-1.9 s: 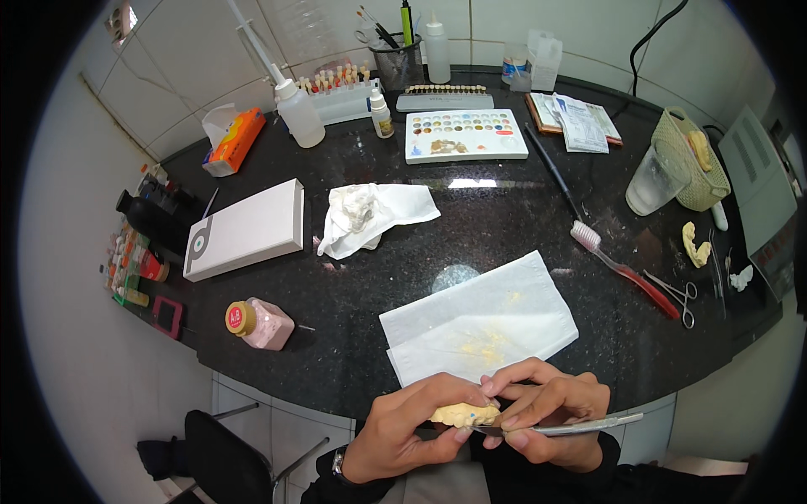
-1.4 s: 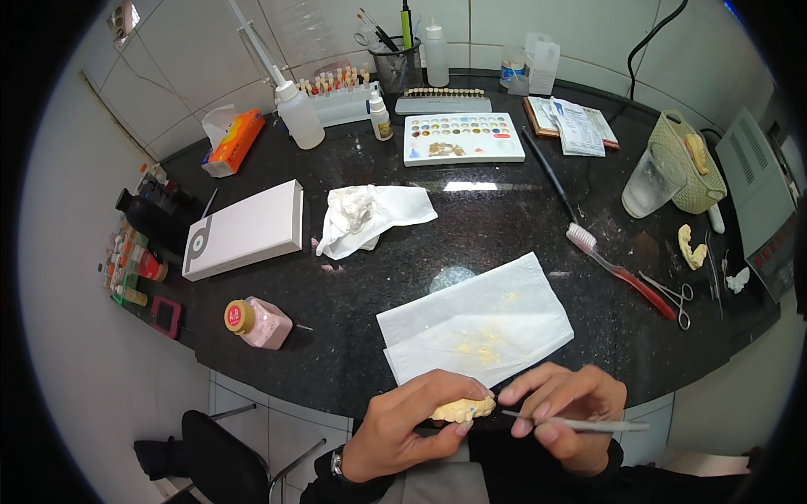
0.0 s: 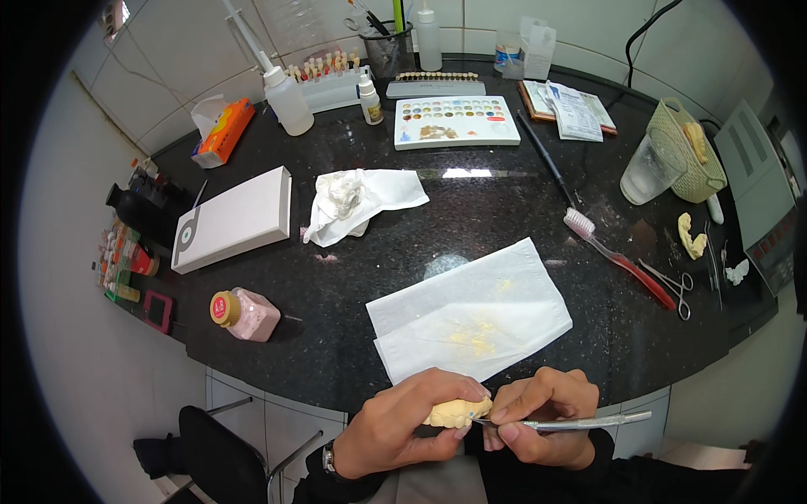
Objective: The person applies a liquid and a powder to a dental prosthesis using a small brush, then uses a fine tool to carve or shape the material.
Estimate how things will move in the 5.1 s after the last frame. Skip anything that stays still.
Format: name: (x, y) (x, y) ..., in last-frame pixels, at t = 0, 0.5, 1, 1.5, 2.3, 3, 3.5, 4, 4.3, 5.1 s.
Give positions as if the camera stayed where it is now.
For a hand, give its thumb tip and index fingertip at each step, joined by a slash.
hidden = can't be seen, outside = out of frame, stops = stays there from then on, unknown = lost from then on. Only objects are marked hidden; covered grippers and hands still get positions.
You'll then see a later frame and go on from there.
metal scalpel: (567, 425) (566, 427) (565, 430) (563, 433) (563, 432) (563, 425) (562, 428) (564, 423) (565, 404) (567, 416)

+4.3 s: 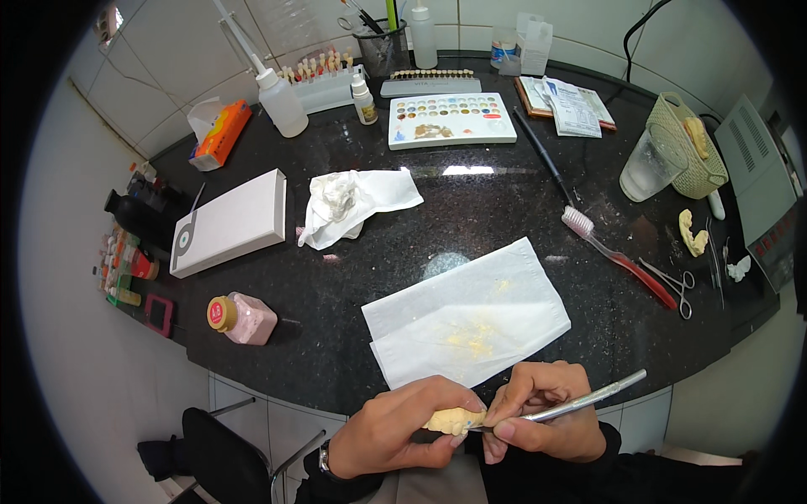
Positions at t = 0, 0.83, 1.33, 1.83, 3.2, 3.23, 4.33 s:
metal scalpel: (562, 408) (565, 420) stops

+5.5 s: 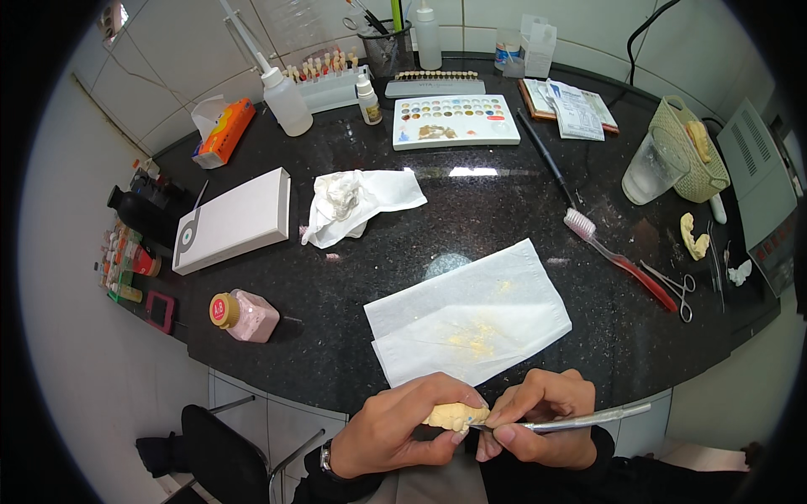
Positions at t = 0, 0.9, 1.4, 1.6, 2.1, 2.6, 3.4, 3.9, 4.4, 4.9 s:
yellow dental cast with blue mark: (455, 416) (454, 417) (447, 415) (444, 415) (440, 412) (440, 406) (426, 382) stops
metal scalpel: (564, 423) (565, 423) (554, 441) (549, 446) (545, 441) (546, 429) (559, 397) (545, 403) (533, 405) (530, 402)
left hand: (469, 430)/(470, 398) (468, 431)/(473, 399) (459, 428)/(461, 394) (458, 428)/(459, 395) (450, 428)/(459, 391) (452, 423)/(449, 386) (425, 387)/(432, 360) (424, 388)/(432, 361) (430, 395)/(433, 367) (429, 394)/(427, 366)
right hand: (491, 432)/(504, 425) (496, 434)/(497, 425) (487, 434)/(502, 424) (479, 436)/(492, 425) (471, 434)/(484, 425) (477, 426)/(489, 415) (501, 400)/(501, 375) (488, 387)/(500, 379) (476, 393)/(493, 389) (480, 390)/(493, 389)

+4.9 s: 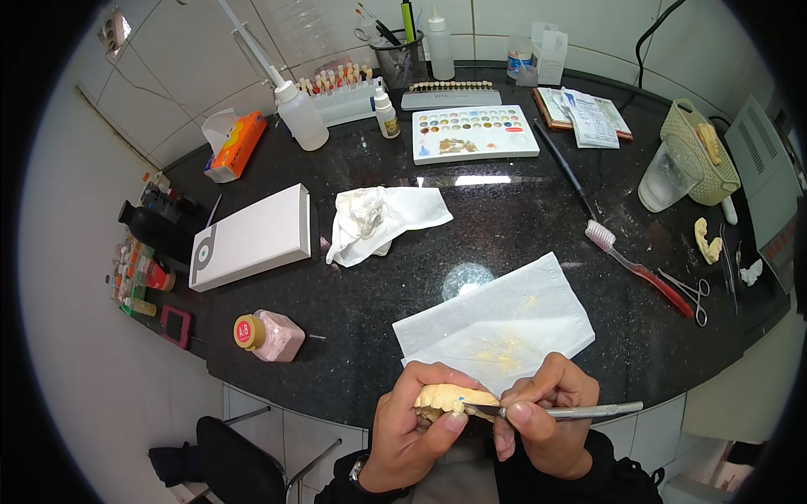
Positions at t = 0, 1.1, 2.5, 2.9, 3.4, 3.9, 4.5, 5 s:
yellow dental cast with blue mark: (455, 398) (454, 398) (455, 396) (454, 398) (465, 397) (461, 402) (468, 403) (481, 407)
metal scalpel: (557, 412) (556, 417) (555, 422) (555, 424) (551, 438) (547, 433) (552, 422) (587, 419)
left hand: (460, 408)/(456, 381) (460, 407)/(454, 381) (461, 407)/(455, 379) (456, 406)/(448, 376) (467, 409)/(454, 375) (464, 411)/(452, 379) (470, 411)/(466, 383) (489, 416)/(482, 390)
right hand: (510, 403)/(521, 401) (503, 407)/(519, 405) (504, 410)/(521, 407) (513, 410)/(527, 406) (515, 417)/(531, 409) (508, 420)/(523, 411) (508, 419)/(522, 412) (536, 415)/(544, 409)

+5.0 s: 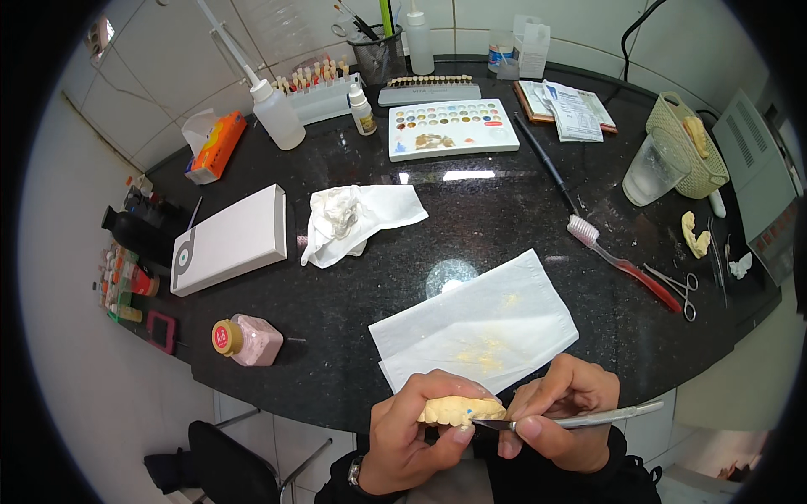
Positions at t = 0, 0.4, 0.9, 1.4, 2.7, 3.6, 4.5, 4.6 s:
metal scalpel: (571, 422) (570, 416) (572, 413) (570, 419) (569, 426) (530, 456) (536, 443) (539, 442)
right hand: (518, 419)/(527, 412) (517, 421)/(524, 413) (523, 416)/(530, 410) (519, 426)/(526, 417) (515, 430)/(525, 422) (486, 441)/(502, 422) (492, 436)/(506, 416) (498, 434)/(514, 414)

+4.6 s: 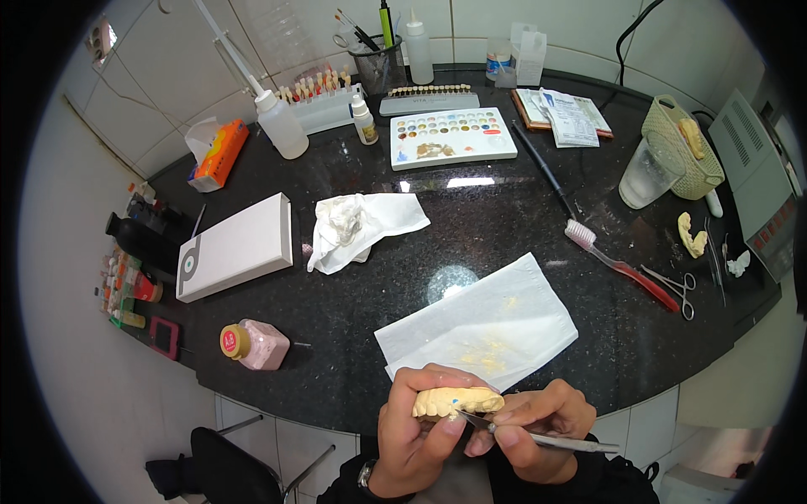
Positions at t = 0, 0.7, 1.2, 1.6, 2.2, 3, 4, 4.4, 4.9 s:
yellow dental cast with blue mark: (458, 401) (461, 356) (444, 359) (442, 350) (450, 355) (445, 357) (442, 355) (459, 375) (462, 412)
metal scalpel: (540, 438) (671, 334) (672, 366) (628, 412) (616, 427) (634, 432) (624, 427) (641, 387) (690, 373)
red toothbrush: (622, 267) (616, 267) (612, 284) (543, 367) (531, 383) (561, 386) (570, 356) (596, 305) (623, 280)
left hand: (457, 410)/(448, 378) (459, 375)/(466, 343) (470, 370)/(461, 341) (465, 361)/(457, 334) (458, 371)/(453, 338) (453, 374)/(438, 341) (455, 371)/(437, 342) (461, 392)/(450, 359) (466, 423)/(459, 399)
right hand: (500, 431)/(516, 412) (660, 298)/(661, 276) (649, 327)/(650, 311) (593, 388)/(588, 367) (582, 406)/(571, 372) (595, 414)/(587, 382) (590, 394)/(581, 362) (626, 342)/(626, 309) (711, 359)/(692, 307)

